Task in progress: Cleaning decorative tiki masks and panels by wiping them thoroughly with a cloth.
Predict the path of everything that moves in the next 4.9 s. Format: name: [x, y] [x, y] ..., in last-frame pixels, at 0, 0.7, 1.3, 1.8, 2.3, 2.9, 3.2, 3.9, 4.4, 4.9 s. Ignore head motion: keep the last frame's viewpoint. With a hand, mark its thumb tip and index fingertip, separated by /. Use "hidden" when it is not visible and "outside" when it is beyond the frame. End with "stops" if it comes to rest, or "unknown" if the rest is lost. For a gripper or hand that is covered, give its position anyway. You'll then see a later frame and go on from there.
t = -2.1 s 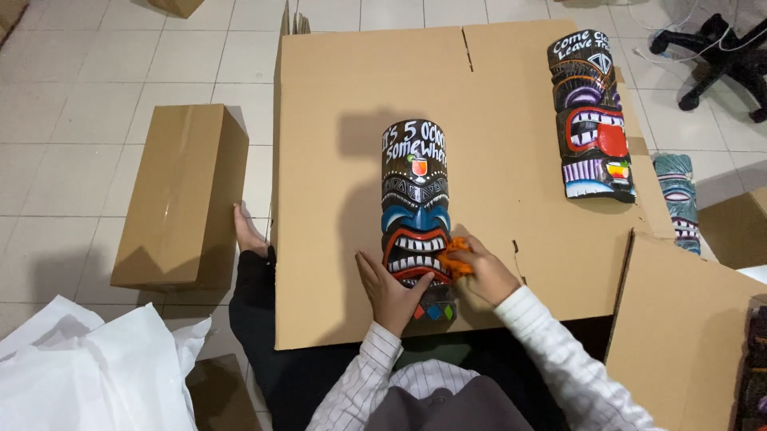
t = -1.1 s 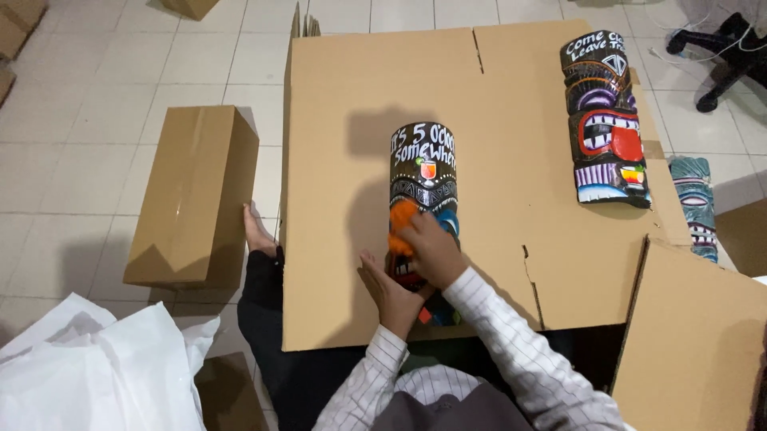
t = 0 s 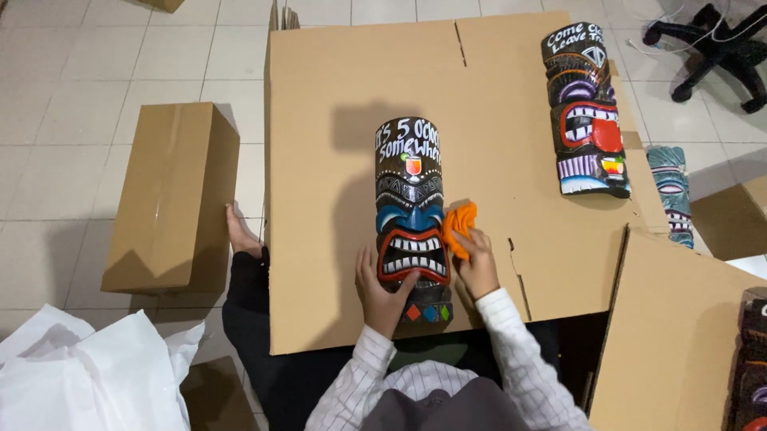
blue-nosed "It's 5 o'clock somewhere" tiki mask: [411, 215] [406, 173] stops
orange cloth: [459, 227] [454, 212] [410, 219] [409, 211] [370, 214] [426, 213] [369, 213] [436, 224] [468, 242] [458, 235]
left hand: [422, 277]/[367, 247] [417, 271]/[382, 231] [393, 270]/[381, 235] [393, 271]/[380, 239] [378, 266]/[379, 251] [388, 274]/[381, 260] [385, 271]/[381, 260] [395, 274]/[388, 261] stops
right hand: [467, 260]/[451, 232] [465, 239]/[447, 218] [421, 249]/[405, 238] [413, 243]/[400, 233] [375, 236]/[375, 236] [427, 242]/[414, 228] [376, 229]/[379, 228] [443, 243]/[427, 232] [473, 272]/[460, 251] [455, 263]/[445, 244]

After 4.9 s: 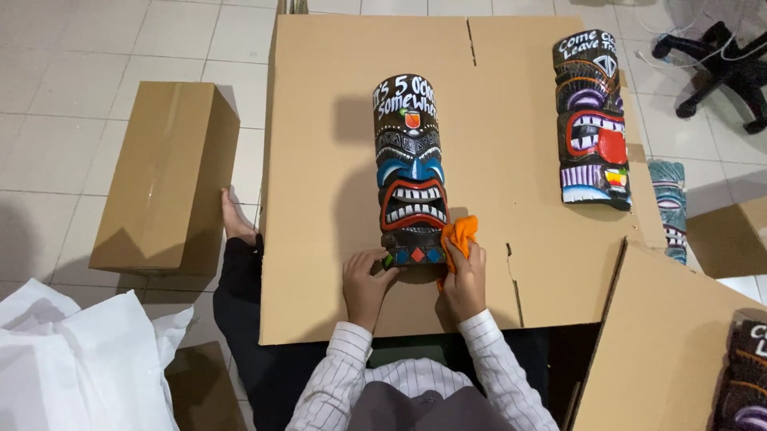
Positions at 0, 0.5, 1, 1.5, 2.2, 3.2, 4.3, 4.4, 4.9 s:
orange cloth: [460, 236] [442, 232] [416, 230] [444, 229] [382, 226] [457, 250] [463, 251] [464, 246] [403, 238]
left hand: [398, 269]/[387, 257] [395, 269]/[385, 256] [393, 269]/[386, 257] [396, 269]/[384, 256] [382, 267]/[366, 241] [393, 265]/[384, 246] [394, 268]/[385, 249] [394, 269]/[385, 249] [384, 267]/[374, 243]
right hand: [456, 263]/[447, 244] [445, 260]/[427, 246] [420, 256]/[406, 252] [454, 256]/[436, 246] [385, 263]/[388, 249] [450, 273]/[439, 252] [464, 276]/[454, 255] [462, 271]/[452, 252] [396, 276]/[392, 269]

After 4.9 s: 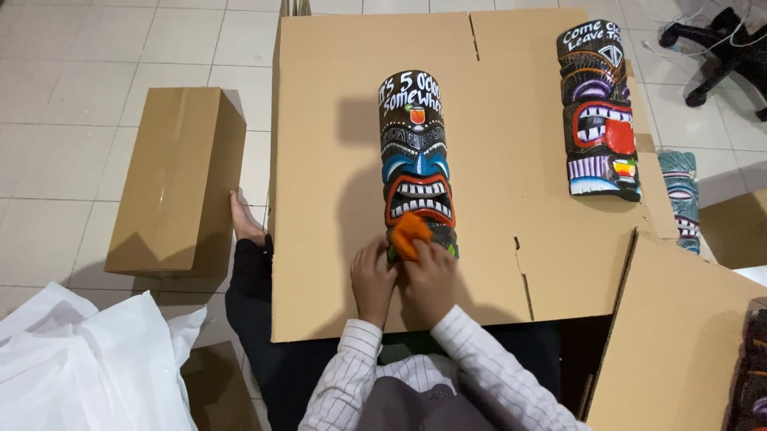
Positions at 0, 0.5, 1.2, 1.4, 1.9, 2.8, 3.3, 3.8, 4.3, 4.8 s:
blue-nosed "It's 5 o'clock somewhere" tiki mask: [416, 164] [418, 164] [415, 165] [414, 165] [393, 160] [432, 222] [433, 215] [435, 216] [432, 226] [432, 214]
orange cloth: [411, 235] [411, 237] [466, 245] [468, 254] [482, 255] [556, 148] [408, 177] [351, 244] [501, 199] [361, 253]
left hand: [394, 264]/[382, 240] [390, 266]/[350, 232] [424, 264]/[413, 223] [423, 256]/[436, 220] [363, 214]/[351, 201] [351, 244]/[350, 243] [359, 245]/[357, 239] [342, 264]/[345, 256] [328, 251]/[345, 238] [323, 248]/[344, 240]
right hand: [405, 273]/[401, 265] [409, 264]/[403, 262] [470, 267]/[458, 247] [478, 265]/[464, 249] [487, 259]/[490, 242] [533, 166]/[543, 147] [411, 217]/[398, 207] [358, 267]/[349, 271] [479, 217]/[481, 197] [350, 305]/[345, 290]

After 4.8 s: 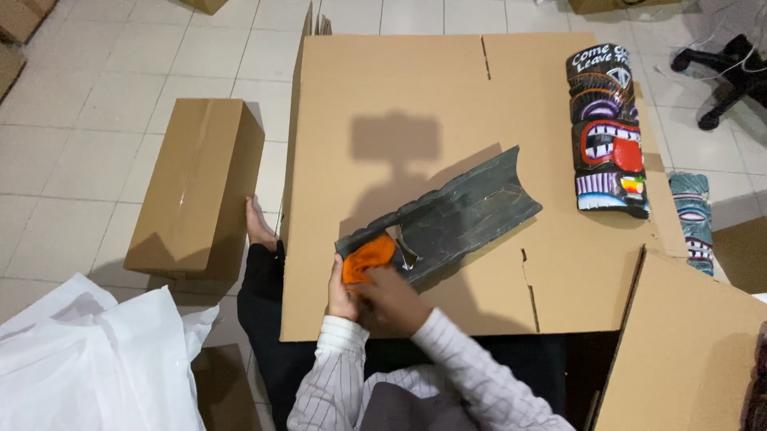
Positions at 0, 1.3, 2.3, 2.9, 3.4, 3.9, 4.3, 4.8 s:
blue-nosed "It's 5 o'clock somewhere" tiki mask: [439, 223] [437, 234] [438, 232] [438, 236] [442, 229] [444, 238] [439, 236] [431, 223]
orange cloth: [368, 257] [537, 175] [386, 309] [461, 242] [349, 254] [406, 284] [539, 211] [495, 238]
left hand: [332, 252]/[352, 245] [337, 260]/[348, 250] [333, 259]/[344, 251] [305, 263]/[345, 242] [302, 262]/[344, 239] [315, 258]/[353, 242] [358, 256]/[358, 248] [342, 249]/[348, 245]
right hand: [356, 307]/[351, 293] [524, 196]/[527, 171] [419, 314]/[399, 302] [452, 267]/[444, 258] [348, 276]/[345, 283] [420, 315]/[402, 298] [530, 229]/[531, 220] [483, 237]/[497, 233]

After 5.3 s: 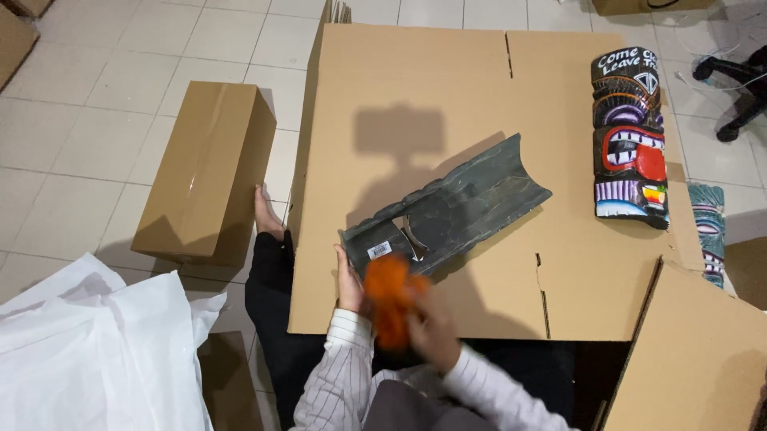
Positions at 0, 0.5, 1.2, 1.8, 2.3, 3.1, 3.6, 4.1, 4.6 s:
blue-nosed "It's 5 o'clock somewhere" tiki mask: [447, 218] [453, 221] [464, 243] [449, 228] [424, 236] [412, 237] [421, 246] [483, 242] [459, 231]
orange cloth: [391, 298] [370, 296] [434, 300] [407, 315] [558, 221] [508, 194] [539, 244] [527, 281] [536, 272]
left hand: [333, 245]/[360, 232] [322, 248]/[354, 237] [343, 273]/[412, 234] [326, 266]/[370, 228] [346, 253]/[337, 240] [329, 253]/[324, 247] [334, 256]/[329, 247] [431, 337]/[443, 318] [392, 303]/[408, 264]
right hand: [406, 304]/[399, 288] [371, 327]/[365, 322] [449, 311]/[428, 298] [421, 347]/[414, 359] [572, 220]/[582, 206] [522, 203]/[503, 189] [554, 258]/[536, 239] [549, 286]/[540, 262] [550, 286]/[555, 258]

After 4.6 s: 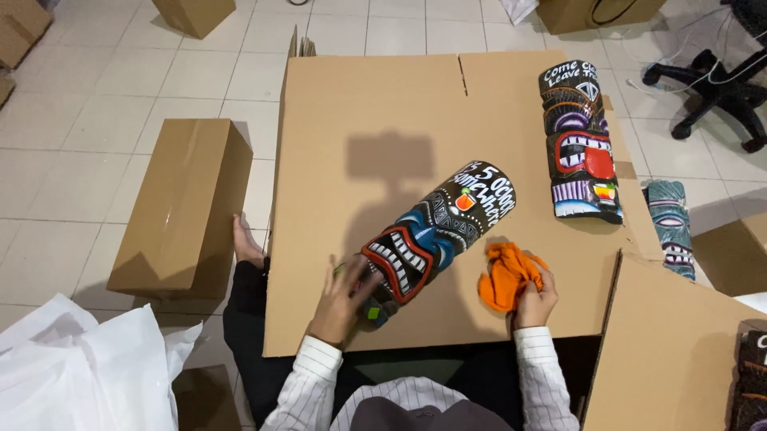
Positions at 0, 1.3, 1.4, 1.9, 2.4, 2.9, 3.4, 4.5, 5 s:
orange cloth: [509, 275] [444, 198] [414, 220] [434, 175] [390, 215] [337, 274] [361, 281] [388, 253] [421, 307]
left hand: [371, 317]/[381, 276] [358, 304]/[351, 293] [358, 304]/[351, 294] [360, 304]/[353, 297] [367, 299]/[356, 295] [363, 316]/[358, 294] [348, 305]/[352, 294] [371, 303]/[367, 296] [370, 304]/[366, 291]
right hand: [524, 288]/[525, 260] [437, 219]/[430, 204] [417, 241]/[407, 224] [427, 179]/[427, 181] [371, 232]/[381, 228] [339, 298]/[343, 292] [349, 312]/[346, 299] [364, 285]/[365, 258] [407, 329]/[403, 320]

